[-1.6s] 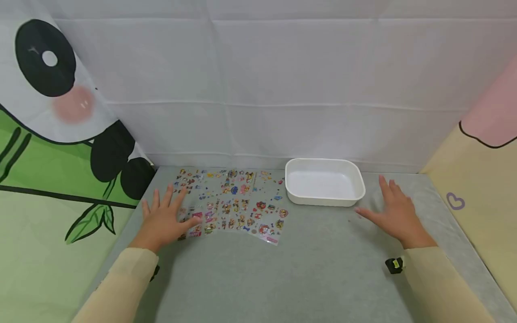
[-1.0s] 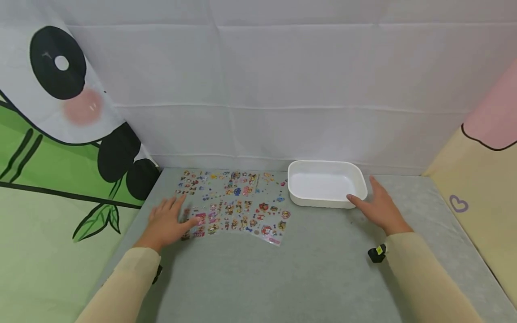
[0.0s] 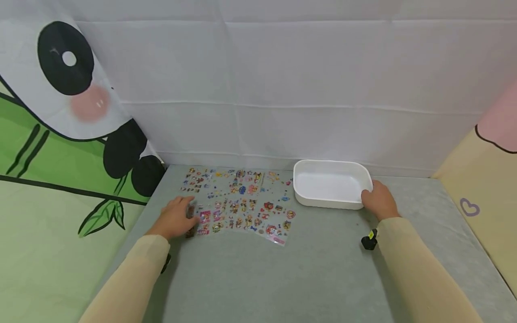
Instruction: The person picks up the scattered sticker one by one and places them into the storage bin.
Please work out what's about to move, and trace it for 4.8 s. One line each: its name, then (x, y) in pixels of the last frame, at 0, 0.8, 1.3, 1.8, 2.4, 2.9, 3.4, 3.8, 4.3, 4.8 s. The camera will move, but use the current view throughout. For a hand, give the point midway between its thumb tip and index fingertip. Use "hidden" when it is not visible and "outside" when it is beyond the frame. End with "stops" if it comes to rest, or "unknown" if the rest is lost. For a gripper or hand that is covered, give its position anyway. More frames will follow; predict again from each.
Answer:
clear sticker sheet with pink characters: (208, 218) (208, 218) (208, 218) (207, 218) (206, 219) (206, 221) (209, 224) (209, 225) (214, 220) (228, 214)
left hand: (190, 206) (187, 208) (187, 208) (187, 208) (186, 211) (186, 214) (188, 213) (188, 210) (192, 205) (206, 200)

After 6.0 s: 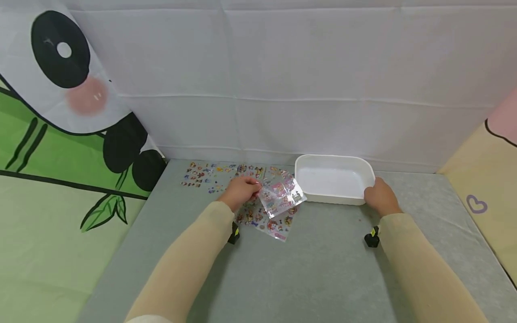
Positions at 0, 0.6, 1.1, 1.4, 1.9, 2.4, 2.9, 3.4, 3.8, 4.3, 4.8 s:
clear sticker sheet with pink characters: (281, 195) (296, 180) (312, 172) (315, 168) (315, 175) (322, 182) (338, 183) stops
left hand: (253, 187) (270, 175) (284, 172) (291, 172) (301, 177) (298, 175) (290, 176) (271, 180) (260, 185) (261, 196) (265, 200)

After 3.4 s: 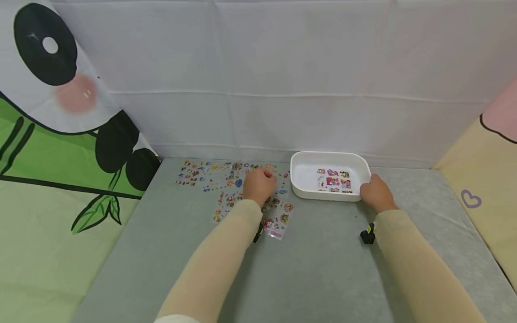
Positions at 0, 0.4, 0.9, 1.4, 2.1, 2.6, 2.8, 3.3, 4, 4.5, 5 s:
left hand: (267, 178) (255, 184) (257, 195) (260, 198) stops

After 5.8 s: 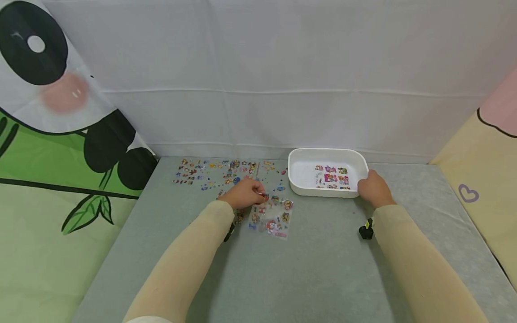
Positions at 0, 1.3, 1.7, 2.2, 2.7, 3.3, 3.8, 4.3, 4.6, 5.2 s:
clear sticker sheet with red and multicolored badges: (271, 217) (272, 214) (274, 209) (282, 201) (289, 186) (299, 170) (304, 158) (321, 165) (322, 173) (323, 176)
left hand: (256, 200) (258, 197) (258, 192) (264, 182) (269, 170) (275, 158) (280, 148) (299, 154) (301, 161) (295, 158)

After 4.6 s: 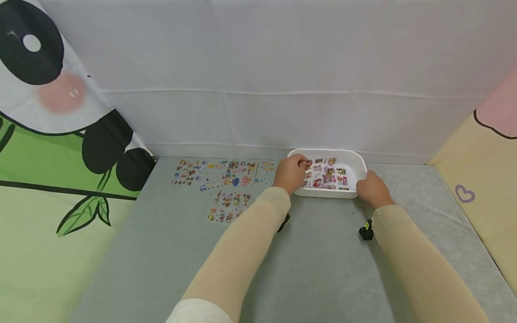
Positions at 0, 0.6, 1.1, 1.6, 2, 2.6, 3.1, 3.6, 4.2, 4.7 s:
left hand: (300, 162) (294, 159) (284, 165) (273, 165) (252, 179) (227, 194) (206, 204) (205, 211) (208, 217) (208, 221)

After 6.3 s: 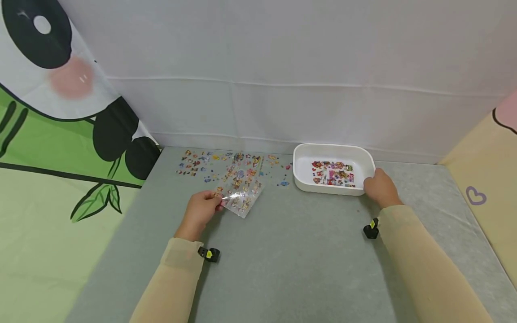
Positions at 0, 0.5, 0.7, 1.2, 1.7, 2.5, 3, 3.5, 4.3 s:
clear sticker sheet with small orange-brown characters: (241, 191) (244, 188) (246, 188) (259, 192) (278, 201) (294, 164) (311, 155) (314, 157) (328, 164)
left hand: (215, 198) (220, 197) (222, 196) (232, 197) (253, 205) (274, 172) (288, 163) (293, 162) (310, 173)

